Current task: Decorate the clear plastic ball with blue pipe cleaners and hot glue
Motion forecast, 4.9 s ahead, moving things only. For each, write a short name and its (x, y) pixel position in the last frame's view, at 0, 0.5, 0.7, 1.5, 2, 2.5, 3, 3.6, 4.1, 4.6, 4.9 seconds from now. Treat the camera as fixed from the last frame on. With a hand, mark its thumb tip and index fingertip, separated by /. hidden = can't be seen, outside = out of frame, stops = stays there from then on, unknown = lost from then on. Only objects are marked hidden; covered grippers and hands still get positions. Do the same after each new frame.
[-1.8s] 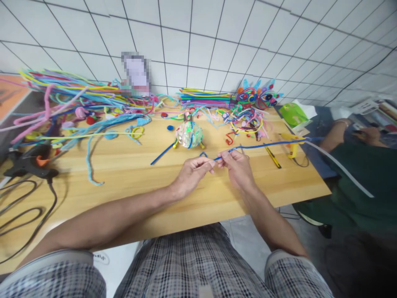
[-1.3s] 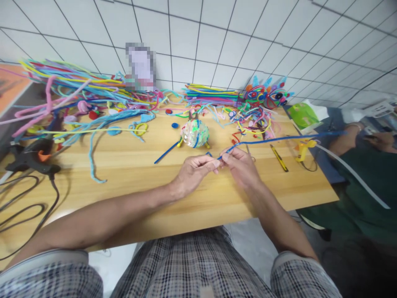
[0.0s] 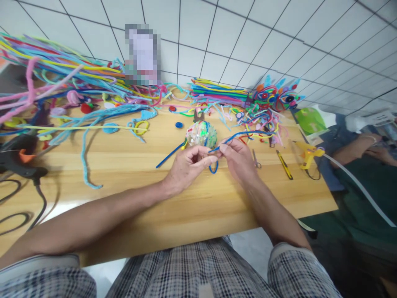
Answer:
long blue pipe cleaner: (243, 132) (263, 125) (253, 122) (235, 111) (238, 108) (237, 107) (228, 107) (214, 108) (205, 111) stops
left hand: (217, 158)/(211, 159) (213, 160)/(207, 169) (210, 152)/(204, 148) (202, 141)/(203, 127) (206, 137)/(203, 129) (205, 139)/(203, 129) (204, 141)/(202, 129) stops
right hand: (216, 144)/(219, 147) (213, 148)/(220, 152) (219, 137)/(223, 141) (210, 128)/(213, 132) (209, 129)/(212, 132) (205, 129)/(213, 132) (204, 131)/(209, 130) (206, 134)/(204, 130) (203, 140)/(203, 130) stops

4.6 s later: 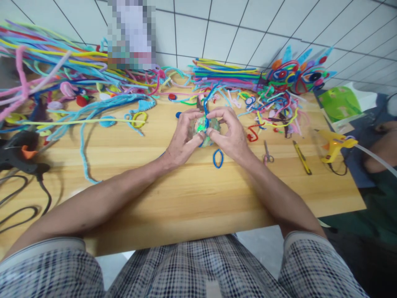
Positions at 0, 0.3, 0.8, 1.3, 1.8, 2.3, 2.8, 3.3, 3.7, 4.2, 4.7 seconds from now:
long blue pipe cleaner: (208, 97) (208, 97) (211, 96) (209, 96) (223, 96) (221, 95) (219, 94) (222, 95) (237, 102) (241, 105) (244, 105)
right hand: (206, 131)/(206, 120) (207, 130)/(206, 120) (207, 129)/(207, 122) (207, 131)/(207, 121) (224, 112)/(223, 126) (222, 113)/(220, 121) (232, 104)/(227, 118) unknown

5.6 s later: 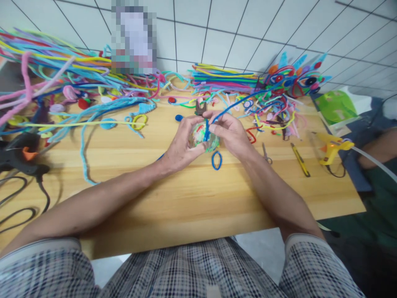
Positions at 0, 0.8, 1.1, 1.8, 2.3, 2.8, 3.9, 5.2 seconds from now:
long blue pipe cleaner: (241, 101) (243, 98) (242, 94) (240, 90) (235, 99) (231, 103) (223, 102) (223, 103)
left hand: (209, 145)/(205, 122) (211, 143)/(207, 118) (210, 146)/(207, 120) (212, 149)/(209, 125) (210, 148)/(208, 130) (211, 153)/(210, 133) (207, 142)/(202, 125) (204, 143)/(203, 122)
right hand: (206, 127)/(208, 124) (205, 131)/(207, 124) (206, 127)/(209, 126) (210, 135)/(212, 130) (208, 132)/(209, 129) (208, 133)/(209, 128) (212, 122)/(210, 121) outside

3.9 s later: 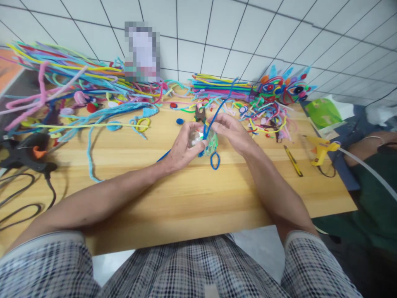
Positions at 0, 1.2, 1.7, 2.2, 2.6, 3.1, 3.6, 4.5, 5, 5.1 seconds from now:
long blue pipe cleaner: (220, 107) (220, 108) (215, 110) (226, 104) (220, 105) (214, 110) (215, 112) (213, 113) stops
left hand: (206, 143)/(201, 128) (203, 143)/(203, 125) (203, 145)/(200, 124) (203, 145)/(200, 125) (203, 139)/(202, 124) (205, 145)/(204, 124) (204, 146)/(204, 124) (205, 148)/(205, 125) (206, 152)/(209, 130) (206, 153)/(210, 130)
right hand: (211, 124)/(209, 124) outside unknown

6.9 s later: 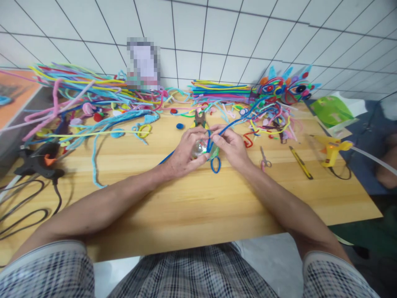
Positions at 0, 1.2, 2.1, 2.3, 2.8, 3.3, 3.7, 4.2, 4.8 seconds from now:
long blue pipe cleaner: (226, 128) (218, 128) (217, 130) (218, 130) (217, 132) (217, 131) (215, 138) (214, 139) (213, 143)
left hand: (209, 156)/(209, 139) (209, 158)/(211, 141) (209, 159)/(214, 143) (209, 159)/(211, 137) (209, 152)/(209, 134) (213, 155)/(210, 131) (213, 160)/(211, 134) (213, 166)/(211, 133) (210, 161)/(212, 135)
right hand: (213, 137)/(209, 139) (209, 137)/(216, 142) (209, 135)/(213, 136) stops

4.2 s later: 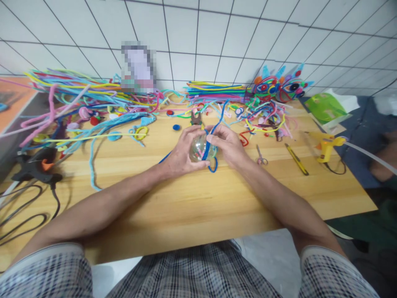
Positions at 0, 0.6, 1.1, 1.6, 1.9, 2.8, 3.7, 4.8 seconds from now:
long blue pipe cleaner: (210, 139) (209, 143) (208, 143) (209, 147) stops
left hand: (210, 166)/(206, 133) (207, 161)/(207, 135) (206, 153)/(203, 129) (206, 161)/(207, 133) (209, 163)/(207, 135) (209, 162)/(208, 140) (209, 164)/(208, 140) (211, 160)/(205, 139)

